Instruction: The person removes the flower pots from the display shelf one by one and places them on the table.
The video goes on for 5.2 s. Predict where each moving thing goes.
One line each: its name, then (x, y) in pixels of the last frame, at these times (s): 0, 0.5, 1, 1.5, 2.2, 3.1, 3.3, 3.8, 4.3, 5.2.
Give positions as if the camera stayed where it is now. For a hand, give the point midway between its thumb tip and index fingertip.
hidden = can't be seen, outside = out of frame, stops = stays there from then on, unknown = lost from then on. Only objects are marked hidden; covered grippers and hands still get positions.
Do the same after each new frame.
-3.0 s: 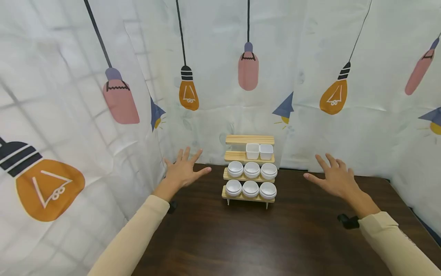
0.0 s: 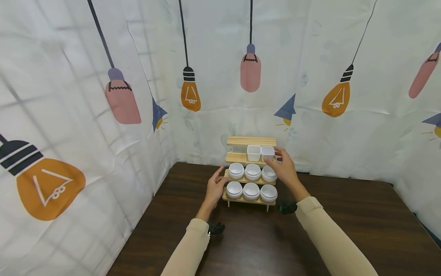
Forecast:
white square flower pot: (267, 153) (268, 153) (268, 153) (267, 153) (268, 154) (274, 156) (275, 156) (279, 157) (281, 157) (289, 161)
right hand: (264, 153) (263, 152) (263, 151) (262, 151) (263, 152) (269, 154) (270, 155) (274, 155) (277, 156) (286, 160)

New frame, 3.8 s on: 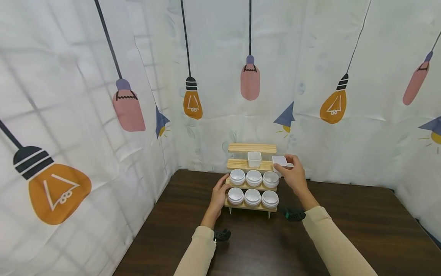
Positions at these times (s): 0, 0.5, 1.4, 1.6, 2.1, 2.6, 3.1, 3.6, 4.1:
white square flower pot: (279, 162) (281, 162) (289, 166) (292, 167) (295, 169) (299, 171) (301, 174) (301, 178) (302, 181)
right hand: (275, 160) (277, 161) (286, 165) (288, 166) (292, 167) (296, 170) (298, 173) (299, 177) (299, 180)

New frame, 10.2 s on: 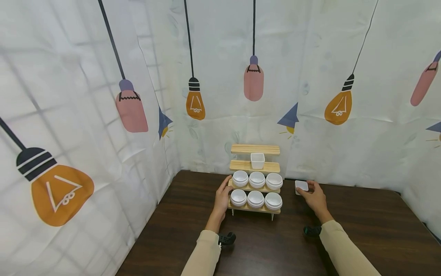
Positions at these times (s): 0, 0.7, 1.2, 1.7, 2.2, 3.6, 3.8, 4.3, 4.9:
right hand: (298, 186) (302, 187) (303, 181) (294, 172) (282, 164) (260, 158) (259, 158) (254, 158) (251, 158)

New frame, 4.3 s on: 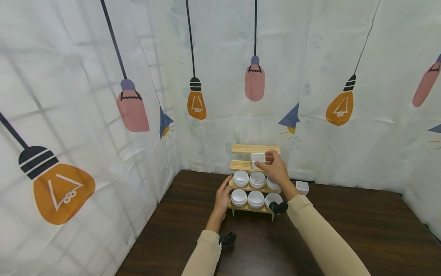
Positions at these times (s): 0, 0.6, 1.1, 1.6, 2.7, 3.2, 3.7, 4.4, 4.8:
white square flower pot: (258, 160) (258, 160) (258, 159) (259, 160) (263, 159) (266, 158) (270, 160) (276, 162) (279, 163)
right hand: (255, 158) (252, 158) (252, 158) (253, 159) (256, 158) (259, 157) (264, 157) (270, 160) (274, 162)

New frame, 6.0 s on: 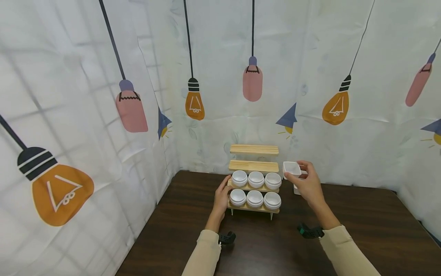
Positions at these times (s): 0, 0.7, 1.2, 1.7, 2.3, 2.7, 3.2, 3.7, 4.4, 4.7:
white square flower pot: (291, 169) (298, 172) (301, 174) (305, 176) (308, 178) (312, 178) (313, 181) (315, 183) stops
right hand: (287, 168) (294, 170) (297, 172) (301, 174) (304, 175) (308, 176) (310, 179) (312, 182) stops

